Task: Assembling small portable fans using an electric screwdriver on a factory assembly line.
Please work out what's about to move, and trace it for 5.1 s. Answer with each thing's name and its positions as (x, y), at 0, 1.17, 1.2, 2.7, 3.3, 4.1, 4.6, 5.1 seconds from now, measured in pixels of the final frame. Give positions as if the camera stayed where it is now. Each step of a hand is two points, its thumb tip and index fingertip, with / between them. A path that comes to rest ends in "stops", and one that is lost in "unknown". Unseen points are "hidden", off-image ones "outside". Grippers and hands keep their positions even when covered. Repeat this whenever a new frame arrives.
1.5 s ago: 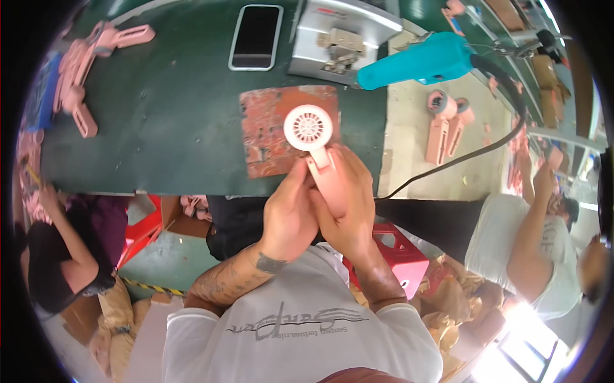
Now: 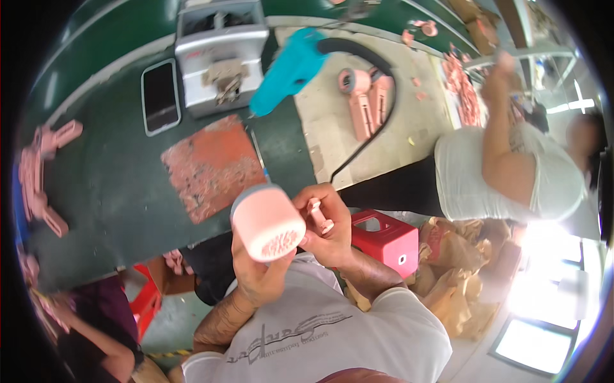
teal electric screwdriver: (288, 69) (288, 69) (288, 69) (288, 69) (288, 69) (377, 138) (363, 158) (400, 179)
pink handheld fan with blue battery: (269, 226) (401, 123) (400, 123) (418, 104) stops
pink fan handle cover: (319, 216) (424, 137) (423, 136) (451, 111) (457, 103) stops
left hand: (287, 244)/(281, 216) (234, 178)/(229, 160) (235, 178)/(229, 161) (239, 178)/(233, 162) (242, 178)/(233, 162) (274, 228)/(269, 227) (208, 304)/(202, 301) (246, 229)/(240, 220)
right hand: (291, 237)/(299, 197) (408, 125)/(406, 123) (409, 124)/(407, 122) (448, 103)/(442, 102) (266, 99)/(294, 58) (445, 155)/(397, 93) (427, 159)/(352, 113) (405, 192)/(375, 141)

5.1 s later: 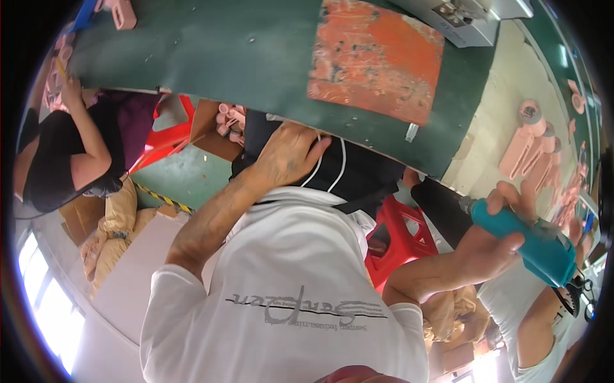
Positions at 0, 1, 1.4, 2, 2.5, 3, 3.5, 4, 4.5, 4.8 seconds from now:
teal electric screwdriver: (526, 241) (516, 245) (559, 214) hidden (564, 66) (551, 56) hidden hidden (574, 86) (563, 94)
pink handheld fan: (524, 134) (512, 132) (436, 99) (429, 63) (429, 65) (426, 64) (431, 65) (432, 62) (432, 68) (430, 61)
left hand: (325, 144)/(325, 132) (491, 128)/(496, 117) (406, 96)/(415, 82) (414, 79)/(421, 47) (407, 77)/(417, 46) (411, 79)/(397, 53) (406, 71)/(414, 49) (405, 66)/(418, 47) stops
right hand: (523, 259)/(524, 183) (502, 229)/(515, 207) (573, 240)/(547, 146) unknown

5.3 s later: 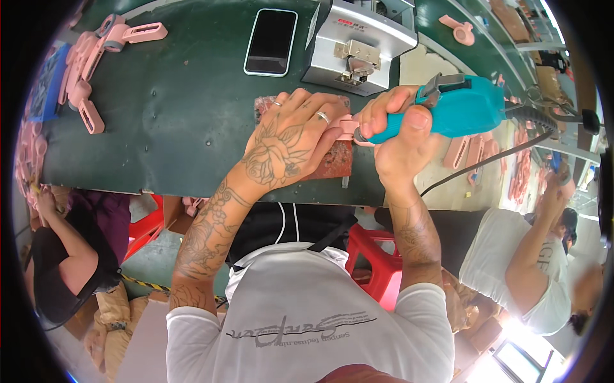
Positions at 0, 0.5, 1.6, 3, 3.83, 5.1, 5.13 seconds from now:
teal electric screwdriver: (439, 111) (475, 228) (460, 251) (455, 137) (472, 96) (428, 73) (428, 73)
pink handheld fan: (346, 128) (288, 113) (93, 112) stops
pink handheld fan: (457, 149) (457, 149) (477, 134) (350, 155) (356, 143) (348, 129) (348, 129)
left hand: (332, 133)/(342, 112) (257, 129)/(264, 119) (444, 129)/(439, 115) (342, 153)/(331, 133) (340, 132)/(337, 117) (345, 138)/(334, 112) (345, 138)/(333, 112)
right hand: (420, 112)/(389, 104) (493, 249)/(456, 199) (447, 272)/(430, 222) (440, 153)/(391, 93) (469, 85)/(418, 46) (396, 65)/(377, 72) (395, 65)/(376, 72)

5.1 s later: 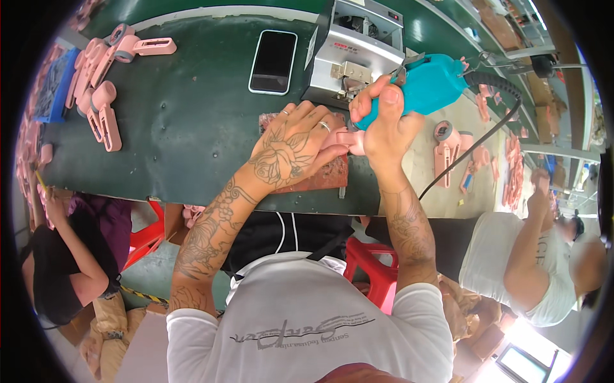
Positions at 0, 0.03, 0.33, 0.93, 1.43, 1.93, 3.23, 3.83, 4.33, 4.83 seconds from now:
teal electric screwdriver: (414, 90) (415, 90) (435, 83) (441, 108) (424, 117) (443, 163) (416, 202) (404, 177) (462, 194) (439, 64)
pink handheld fan: (343, 140) (344, 140) (345, 141) (348, 144) (349, 143) (343, 171) hidden hidden (105, 95) (105, 95)
pink handheld fan: (443, 150) (443, 150) (443, 150) (443, 150) (443, 150) hidden (423, 136) (341, 164) (357, 165) (349, 143)
left hand: (341, 151)/(331, 127) (341, 151)/(331, 127) (340, 149)/(335, 128) (332, 144)/(340, 126) (334, 144)/(337, 128) (325, 171)/(335, 159) (409, 139)/(397, 127) (335, 159)/(334, 147) (346, 171)/(346, 155) (343, 153)/(344, 133)
right hand: (386, 84)/(370, 91) (385, 84)/(369, 91) (415, 66)/(390, 64) (414, 93)/(393, 85) (396, 114)/(376, 111) (442, 159)/(412, 142) (402, 217)/(406, 188) (389, 194)/(380, 178) (473, 209)/(430, 155) (428, 54)/(391, 41)

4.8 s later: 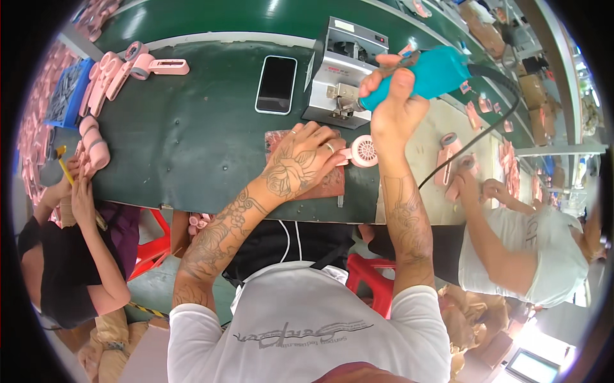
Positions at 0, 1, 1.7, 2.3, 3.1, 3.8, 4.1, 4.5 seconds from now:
teal electric screwdriver: (419, 78) (403, 109) (413, 83) (421, 117) (379, 117) (398, 196) (393, 201) (433, 234)
pink handheld fan: (347, 153) (343, 154) (344, 155) (345, 155) (360, 145) (131, 122) stops
pink handheld fan: (446, 156) (446, 156) (446, 156) (446, 156) (446, 156) (446, 156) (446, 156) (394, 132)
left hand: (342, 163)/(342, 144) (337, 166)/(331, 147) (334, 163)/(333, 145) (333, 162)/(335, 143) (332, 155)/(331, 140) (170, 128)/(164, 118) (268, 130)/(264, 113) (412, 152)/(387, 133)
right hand: (408, 70)/(380, 61) (384, 107)/(367, 104) (390, 75)/(373, 75) (401, 109)/(378, 104) (338, 132)/(345, 129) (382, 207)/(372, 201) (374, 218)/(373, 194) (416, 242)/(404, 217)

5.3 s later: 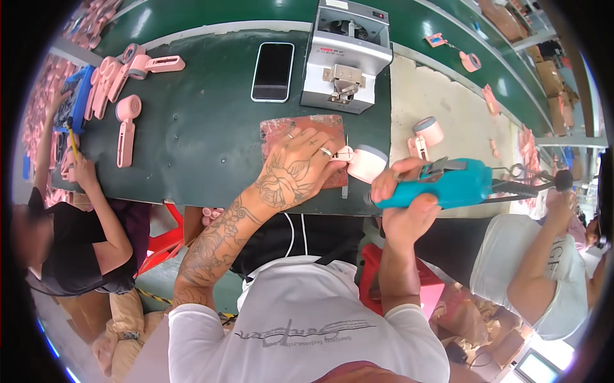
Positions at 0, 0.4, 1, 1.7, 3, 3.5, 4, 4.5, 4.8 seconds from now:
teal electric screwdriver: (437, 187) (422, 146) (423, 137) (434, 106) (406, 94) (413, 81) (393, 60) (413, 116) (407, 116)
pink handheld fan: (349, 158) (341, 161) (341, 162) (347, 156) (342, 145) stops
left hand: (337, 164)/(337, 148) (341, 166)/(334, 147) (343, 169)/(334, 152) (338, 155)/(337, 139) (339, 158)/(330, 135) (336, 154)/(332, 133) (329, 154)/(335, 132) stops
right hand: (433, 204)/(396, 162) (425, 161)/(382, 111) (414, 148)/(378, 105) (429, 107)/(388, 73) (377, 93)/(365, 93) (385, 70)/(368, 71) (372, 55)/(360, 60) (389, 116)/(371, 106) (376, 120)/(366, 118)

